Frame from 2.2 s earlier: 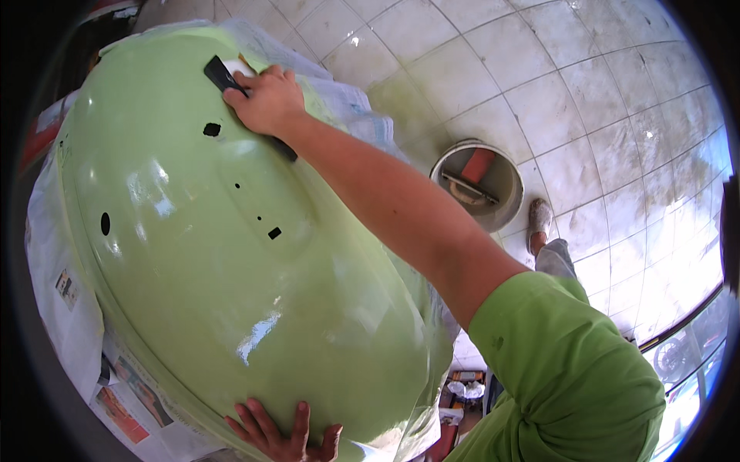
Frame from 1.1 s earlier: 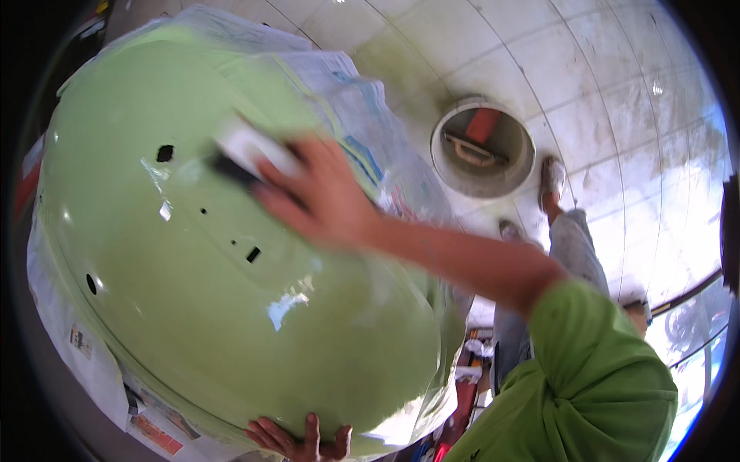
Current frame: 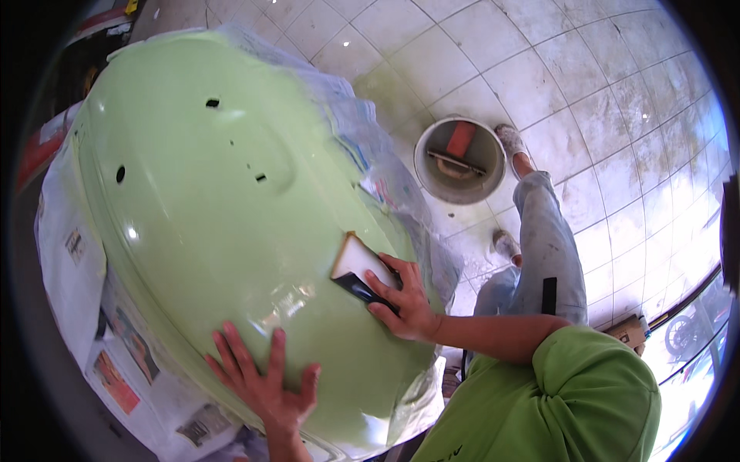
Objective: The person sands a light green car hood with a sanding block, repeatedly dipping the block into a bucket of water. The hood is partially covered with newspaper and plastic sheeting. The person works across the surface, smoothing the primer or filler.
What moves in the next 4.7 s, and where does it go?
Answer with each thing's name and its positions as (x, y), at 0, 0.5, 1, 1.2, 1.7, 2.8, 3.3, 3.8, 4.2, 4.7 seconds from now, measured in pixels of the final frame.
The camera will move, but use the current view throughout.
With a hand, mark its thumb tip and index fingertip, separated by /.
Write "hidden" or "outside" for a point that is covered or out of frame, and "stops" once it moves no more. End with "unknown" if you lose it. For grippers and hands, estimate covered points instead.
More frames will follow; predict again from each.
black and white sanding block: (368, 275) (301, 176) (285, 155) (272, 120) (295, 163) (402, 314) (497, 149) (592, 158) (605, 141) (546, 52)
left hand: (315, 366)/(278, 330) (331, 393)/(304, 365) (329, 391)/(301, 365) (324, 388)/(294, 359) (318, 378)/(281, 345) (307, 366)/(269, 334) (350, 207)/(319, 164) (483, 182)/(482, 185) (468, 171)/(474, 182) (268, 256)/(222, 231)
right hand: (366, 297)/(360, 267) (295, 193)/(289, 162) (285, 181)/(280, 154) (269, 141)/(270, 121) (295, 183)/(288, 157) (404, 336)/(395, 317) (502, 132)/(494, 121) (595, 143)/(587, 144) (606, 124)/(600, 134) (536, 26)/(530, 46)

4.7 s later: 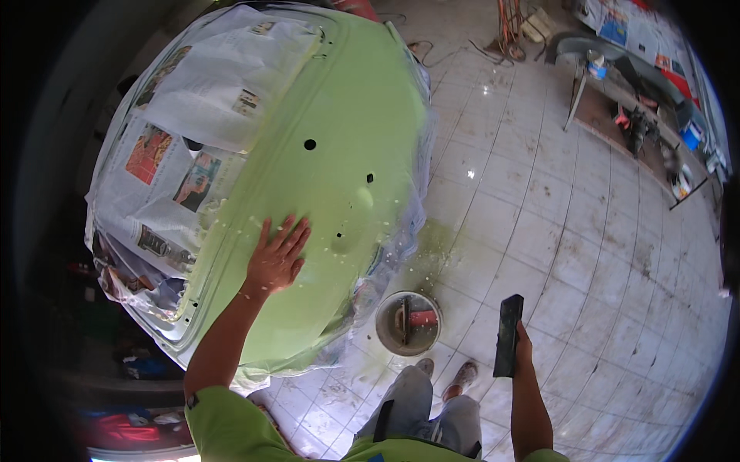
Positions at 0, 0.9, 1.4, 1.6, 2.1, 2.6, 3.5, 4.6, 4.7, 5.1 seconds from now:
black and white sanding block: (508, 335) (516, 205) (439, 257) (416, 312) (417, 314) (421, 269) hidden hidden hidden (437, 275)
gray water bucket: (408, 323) (408, 323) (408, 323) (408, 323) (408, 323) (412, 328) (449, 295) (458, 289) stops
left hand: (306, 257)/(308, 226) (321, 264)/(310, 240) (377, 324)/(377, 322) (399, 313)/(399, 307) (406, 321)/(403, 320) (418, 290)/(420, 294) (486, 272)/(481, 274) (450, 307)/(447, 309) (451, 307)/(446, 309) (448, 299)/(444, 305)
right hand: (520, 321)/(506, 324) (520, 172)/(490, 192) (425, 245)/(417, 258) (407, 301)/(407, 307) (420, 320)/(417, 314) (427, 262)/(416, 269) (454, 294)/(449, 301) (458, 279)/(451, 281) (456, 280)/(449, 281) (431, 271)/(431, 275)

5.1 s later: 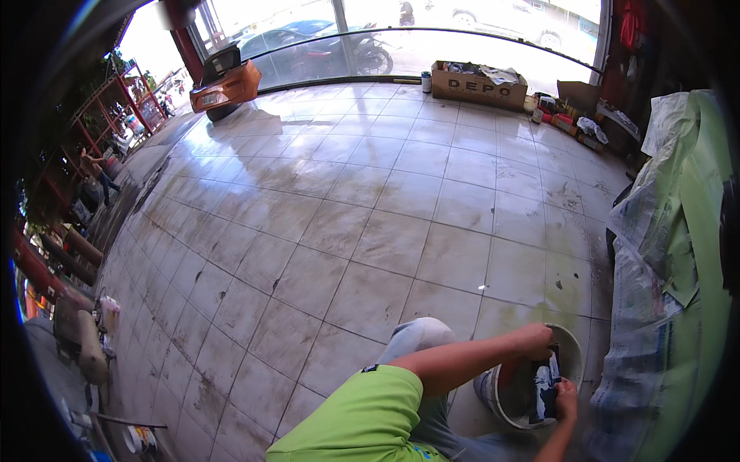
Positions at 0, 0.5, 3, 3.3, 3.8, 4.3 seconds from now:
black and white sanding block: (545, 385) (559, 340) hidden hidden hidden hidden
left hand: (547, 356)/(546, 345) (569, 326)/(564, 313) (553, 365)/(570, 344) (537, 358)/(559, 340) (537, 352)/(561, 335) (538, 353)/(557, 339)
right hand: (556, 385)/(553, 381) (561, 356)/(559, 340) unknown

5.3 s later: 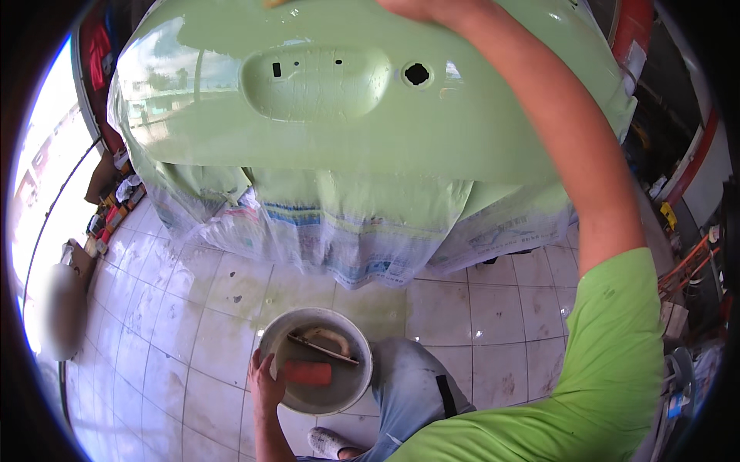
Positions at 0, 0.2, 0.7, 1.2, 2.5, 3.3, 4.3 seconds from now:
black and white sanding block: (277, 2) (330, 22) (323, 40) (379, 9) hidden outside (341, 39)
left hand: (279, 375)/(268, 358) (279, 377)/(269, 359) (281, 373)/(271, 357) (276, 379)/(255, 351) (271, 364)/(258, 345) (267, 364)/(260, 348) (274, 352)/(260, 335)
right hand: outside (372, 26)/(355, 5) (365, 36)/(346, 15) (411, 44)/(392, 22) outside (365, 23)/(342, 5) (318, 57)/(303, 29)

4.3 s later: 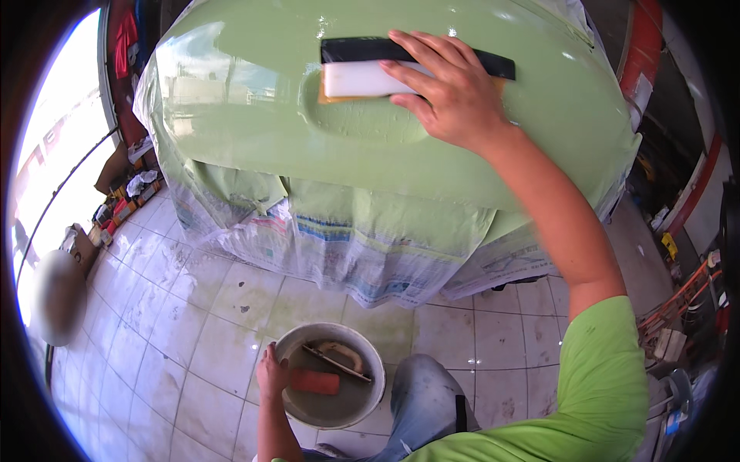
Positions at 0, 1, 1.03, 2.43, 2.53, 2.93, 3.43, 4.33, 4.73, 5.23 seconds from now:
black and white sanding block: (410, 69) (366, 63) (357, 51) (484, 77) (494, 77) (462, 72) (459, 76) (455, 82) (489, 100) (490, 82)
left hand: (286, 362)/(274, 344) (286, 353)/(280, 341) (289, 350)/(282, 339) (282, 346)/(278, 341) (289, 343)/(284, 339) (287, 338)/(282, 337) (287, 335)/(283, 334) (280, 339)/(276, 336) stops
right hand: (387, 82)/(377, 53) (366, 86)/(353, 56) (352, 71)/(340, 42) (478, 101)/(467, 70) (491, 102)/(479, 73) (466, 100)/(451, 68) (340, 40)/(315, 13) (465, 92)/(450, 64) (490, 121)/(478, 91) (485, 108)/(472, 82)

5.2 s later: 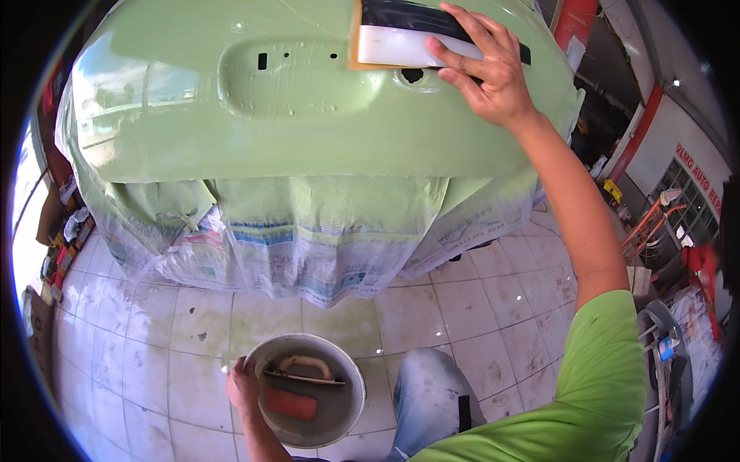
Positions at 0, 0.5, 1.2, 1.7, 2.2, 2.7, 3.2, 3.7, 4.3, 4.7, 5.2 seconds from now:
black and white sanding block: (434, 37) (392, 23) hidden hidden hidden hidden hidden hidden (256, 373) (226, 421) (176, 264)
left hand: (251, 362)/(246, 361) (254, 360)/(250, 358) (263, 356)/(259, 353) (268, 354)/(265, 349) (267, 356)/(264, 350) (268, 359)/(264, 350) (272, 362)/(268, 351) (265, 363)/(261, 351) (215, 361)/(248, 342) (193, 420)/(205, 399) (170, 247)/(174, 251)
right hand: (429, 67)/(414, 38) (396, 48)/(379, 24) (209, 32)/(188, 20) (196, 12)/outside (199, 32)/(189, 18) (202, 30)/(193, 12) (198, 39)/(184, 22) (185, 58)/(173, 41) (265, 354)/(249, 362) (306, 420)/(317, 422) unknown

